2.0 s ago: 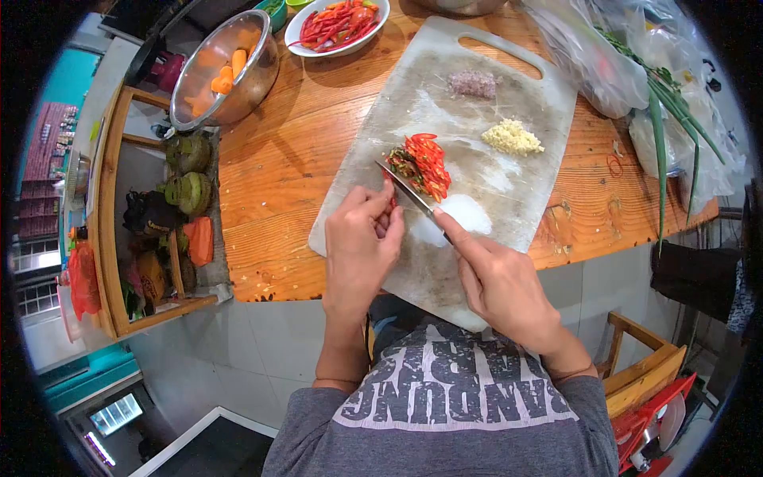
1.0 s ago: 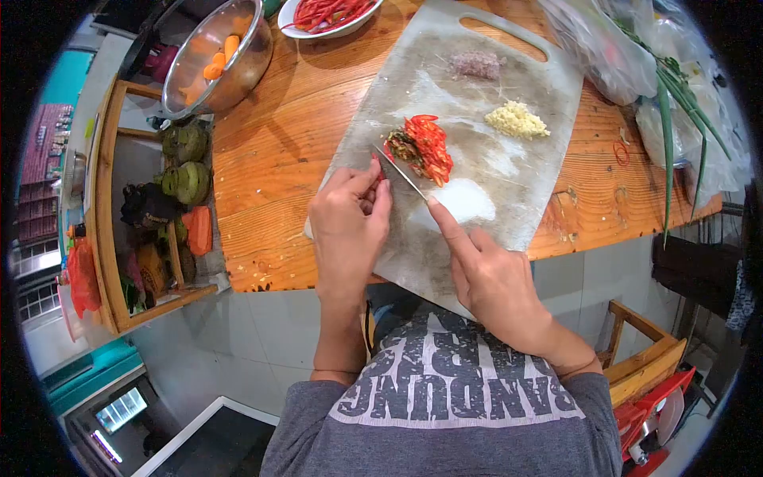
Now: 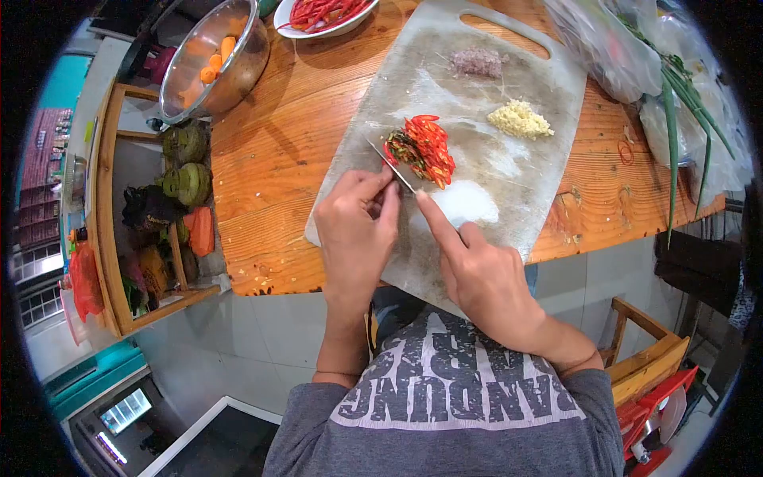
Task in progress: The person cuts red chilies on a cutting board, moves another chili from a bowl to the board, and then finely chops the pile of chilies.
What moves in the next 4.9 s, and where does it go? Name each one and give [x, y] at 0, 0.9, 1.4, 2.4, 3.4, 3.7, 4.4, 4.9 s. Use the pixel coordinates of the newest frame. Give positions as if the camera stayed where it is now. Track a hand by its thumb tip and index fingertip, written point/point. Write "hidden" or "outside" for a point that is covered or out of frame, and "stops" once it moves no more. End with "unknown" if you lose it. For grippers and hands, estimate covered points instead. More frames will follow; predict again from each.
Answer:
black-handled kitchen knife: [414, 192] [418, 189] [432, 203] [411, 198] [426, 195] [431, 194] [414, 177] [439, 188]
single red chili: [387, 174] [389, 172] [383, 163] [380, 178] [390, 175] [390, 171] [394, 174] [391, 159]
left hand: [394, 184]/[389, 170] [394, 181]/[391, 167] [383, 180]/[379, 162] [383, 200]/[381, 183] [392, 190]/[386, 168] [395, 187]/[388, 160] [396, 183]/[393, 158] [394, 180]/[390, 167]
right hand: [450, 252]/[422, 194] [454, 249]/[427, 191] [466, 260]/[445, 202] [456, 253]/[424, 197] [462, 252]/[441, 197] [459, 255]/[445, 193] [447, 243]/[423, 179] [467, 250]/[452, 183]

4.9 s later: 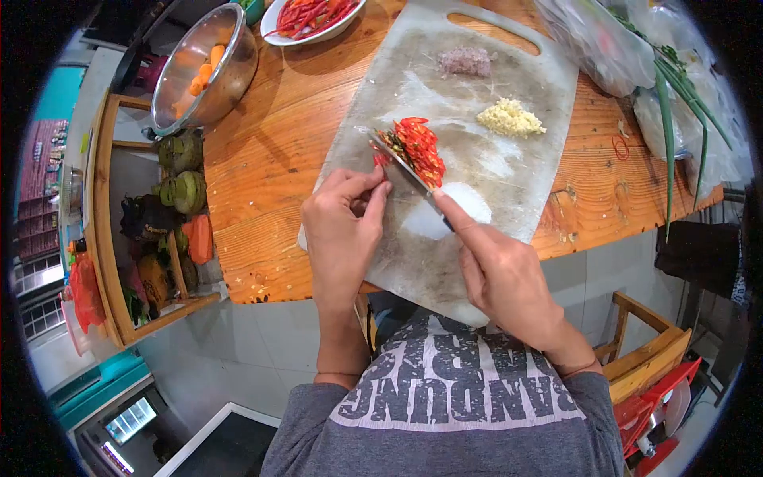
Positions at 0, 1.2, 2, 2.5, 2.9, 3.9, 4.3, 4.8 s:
black-handled kitchen knife: [429, 192] [422, 204] [419, 204] [412, 182] [398, 181] [402, 191] [414, 197] [390, 179]
right hand: [460, 253]/[442, 186] [455, 259]/[434, 196] [450, 263]/[430, 202] [451, 241]/[421, 184] [431, 239]/[408, 179] [441, 252]/[409, 195] [446, 254]/[425, 194] [430, 240]/[400, 183]

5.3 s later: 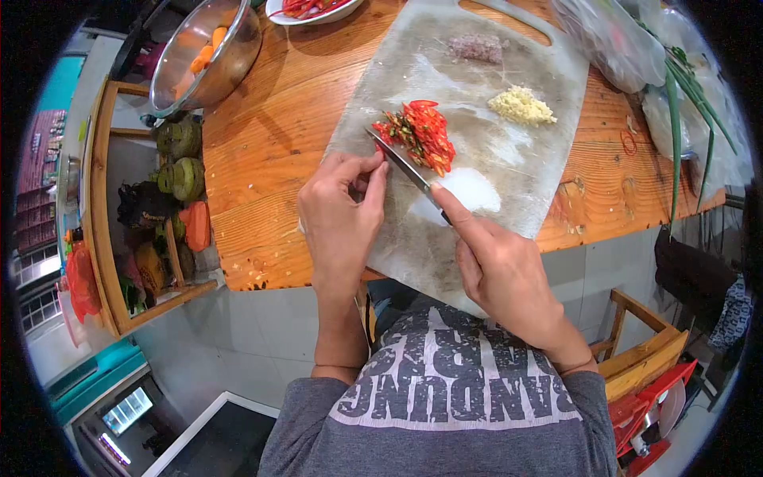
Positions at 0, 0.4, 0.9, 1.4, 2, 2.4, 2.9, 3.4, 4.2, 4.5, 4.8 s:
black-handled kitchen knife: [426, 187] [431, 184] [411, 170] [436, 194] [417, 179] [423, 189] [426, 187] [414, 181] [430, 186] [422, 188] [396, 164]
right hand: [457, 250]/[439, 184] [459, 249]/[441, 183] [448, 236]/[419, 171] [471, 250]/[453, 185] [455, 237]/[426, 178] [454, 251]/[436, 187] [457, 246]/[439, 181] [448, 244]/[425, 182] [457, 249]/[442, 186] [459, 244]/[434, 187] [438, 225]/[409, 165]

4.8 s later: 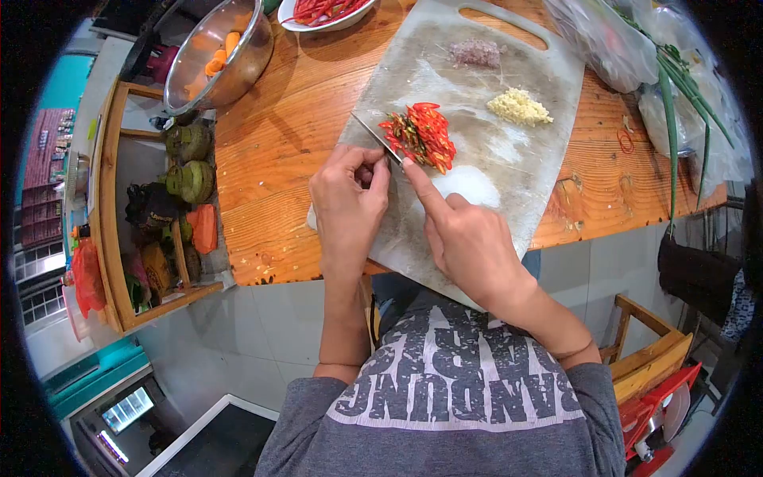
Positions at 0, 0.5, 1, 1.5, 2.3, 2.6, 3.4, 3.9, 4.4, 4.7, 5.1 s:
black-handled kitchen knife: [401, 162] [445, 186] [423, 183] [437, 201] [425, 187] [426, 189] [430, 192] [415, 180] [500, 166] [475, 160] [466, 149]
left hand: [382, 160]/[379, 152] [385, 162]/[380, 154] [378, 162]/[375, 156] [380, 157]/[374, 151] [381, 158]/[376, 153] [381, 157]/[373, 152] [378, 160]/[376, 155] [377, 155]/[369, 152] [393, 146]/[390, 142] [349, 143]/[360, 110] [362, 143]/[376, 93]
right hand: [440, 220]/[413, 163] [474, 242]/[456, 182] [458, 237]/[435, 176] [474, 252]/[449, 195] [454, 241]/[436, 180] [460, 241]/[434, 185] [460, 244]/[443, 184] [447, 235]/[428, 181] [521, 202]/[509, 153] [500, 192]/[481, 150] [503, 181]/[479, 148]

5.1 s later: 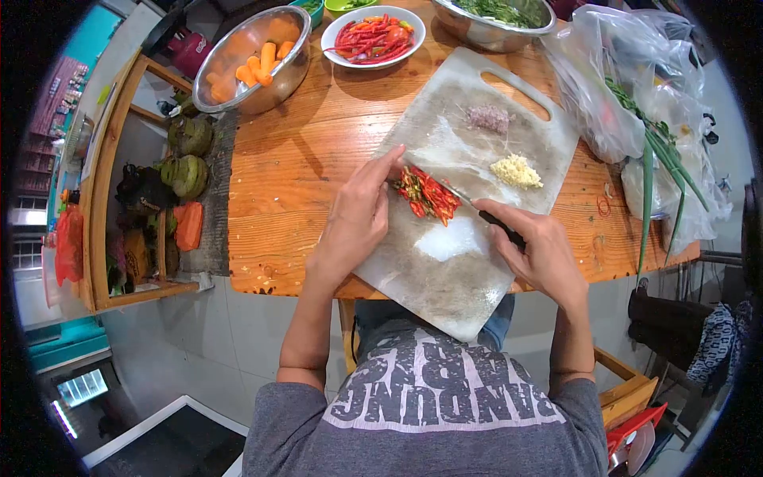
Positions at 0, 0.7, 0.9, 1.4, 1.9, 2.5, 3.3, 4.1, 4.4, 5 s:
black-handled kitchen knife: [470, 204] [473, 220] [482, 240] [466, 225] [506, 198] [555, 208] [481, 244] [466, 225] [471, 221] [473, 215]
pile of sliced red chilies: [427, 194] [425, 201] [425, 198] [425, 196] [426, 201] [426, 201] [438, 223] stops
gray-white plastic cutting board: [458, 191] [458, 191] [458, 191] [458, 191] [458, 191] [460, 198] [471, 203] stops
left hand: [383, 184]/[404, 143] [391, 209]/[400, 165] [367, 208]/[373, 163] [361, 210]/[372, 174] [383, 195]/[371, 146] [345, 220]/[345, 188] [376, 224]/[389, 189] [384, 216]/[393, 203] [384, 210]/[389, 202] [384, 206]/[391, 197]
right hand: [496, 234]/[480, 205] [493, 247]/[486, 221] [505, 261]/[495, 237] [497, 240]/[487, 221] [512, 239]/[514, 216] [551, 239]/[556, 221] [499, 275]/[495, 236] [498, 244]/[494, 217] [505, 241]/[495, 217] [506, 236]/[495, 209]

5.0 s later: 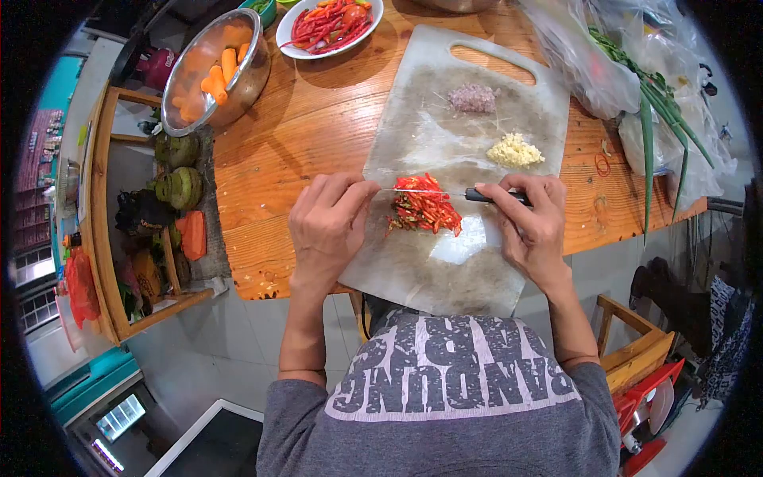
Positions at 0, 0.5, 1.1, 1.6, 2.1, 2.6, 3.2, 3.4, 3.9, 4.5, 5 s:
black-handled kitchen knife: [459, 194] [455, 198] [454, 208] [457, 202] [458, 194] [458, 184] [457, 205] [458, 210] [457, 210] [457, 207] [456, 204]
left hand: [366, 197]/[370, 188] [364, 200]/[371, 190] [363, 214]/[372, 203] [365, 199]/[370, 189] [365, 197]/[371, 188] [369, 194]/[374, 185] [367, 204]/[373, 197] [363, 211]/[368, 203] [362, 213]/[371, 202] [366, 212]/[373, 206] [364, 206]/[369, 196]
right hand: [498, 211]/[481, 186] [495, 214]/[477, 190] [495, 223]/[477, 200] [498, 217]/[481, 194] [496, 207]/[481, 185] [498, 211]/[482, 186] [495, 222]/[479, 199] [499, 223]/[480, 200] [498, 225]/[478, 203] [497, 225]/[481, 204] [497, 218]/[477, 195]

